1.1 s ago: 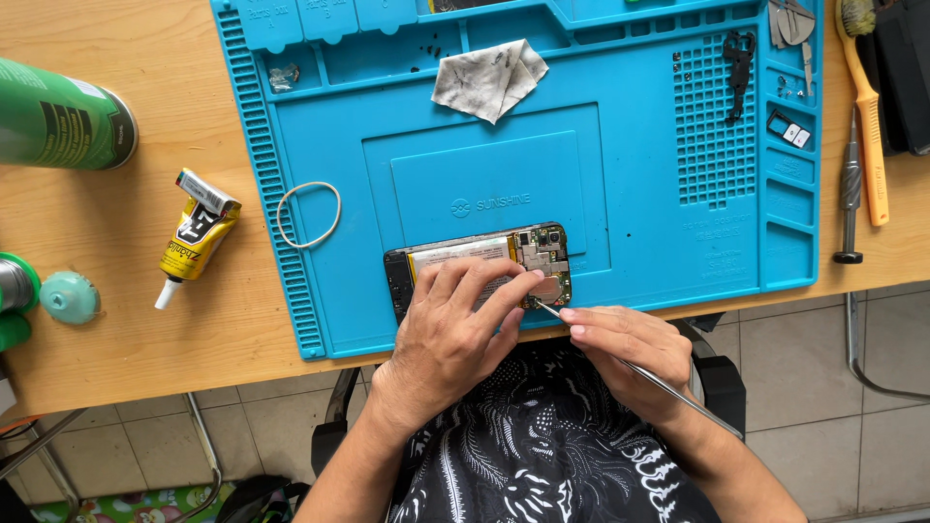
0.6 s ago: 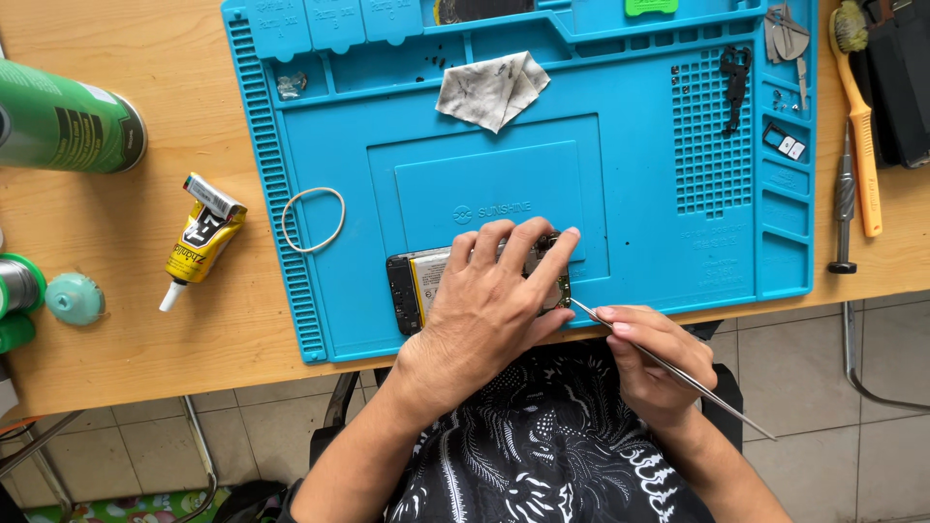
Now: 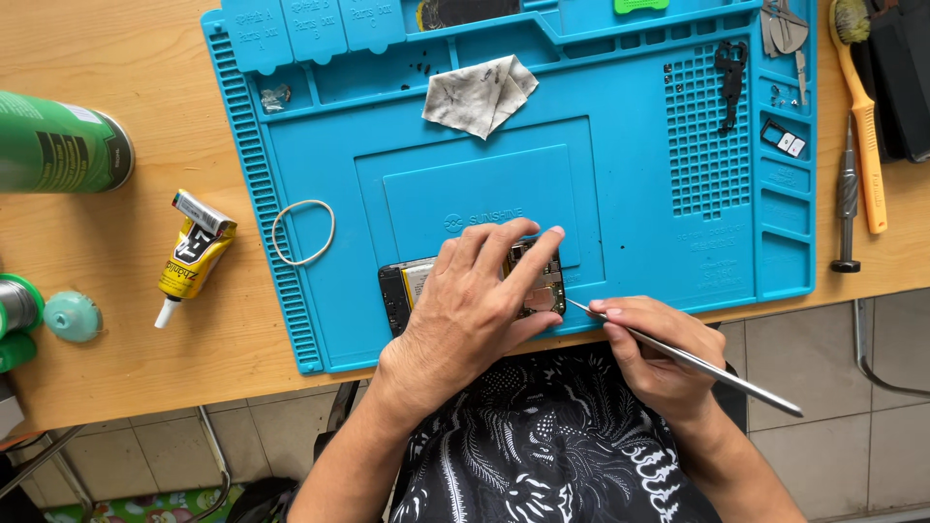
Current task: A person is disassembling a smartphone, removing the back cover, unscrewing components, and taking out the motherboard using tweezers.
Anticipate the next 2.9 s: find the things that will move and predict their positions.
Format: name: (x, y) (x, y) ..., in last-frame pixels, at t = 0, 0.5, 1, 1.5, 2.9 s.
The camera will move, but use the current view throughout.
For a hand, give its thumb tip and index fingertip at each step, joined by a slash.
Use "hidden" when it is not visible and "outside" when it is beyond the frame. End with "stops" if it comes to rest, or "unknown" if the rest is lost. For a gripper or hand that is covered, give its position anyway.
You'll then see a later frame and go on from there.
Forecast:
opened black smartphone: (471, 291) (472, 291) (471, 289) (470, 290) (480, 309)
metal tweezers: (686, 359) (690, 348) (687, 342) (694, 335) (652, 166)
left hand: (555, 328)/(555, 241) (562, 325)/(543, 240) (562, 326)/(544, 244) (566, 326)/(556, 250) (464, 328)/(454, 316)
right hand: (608, 327)/(607, 322) (610, 319)/(608, 315) (606, 317)/(605, 312) (615, 319)/(612, 314) (684, 262)/(699, 216)

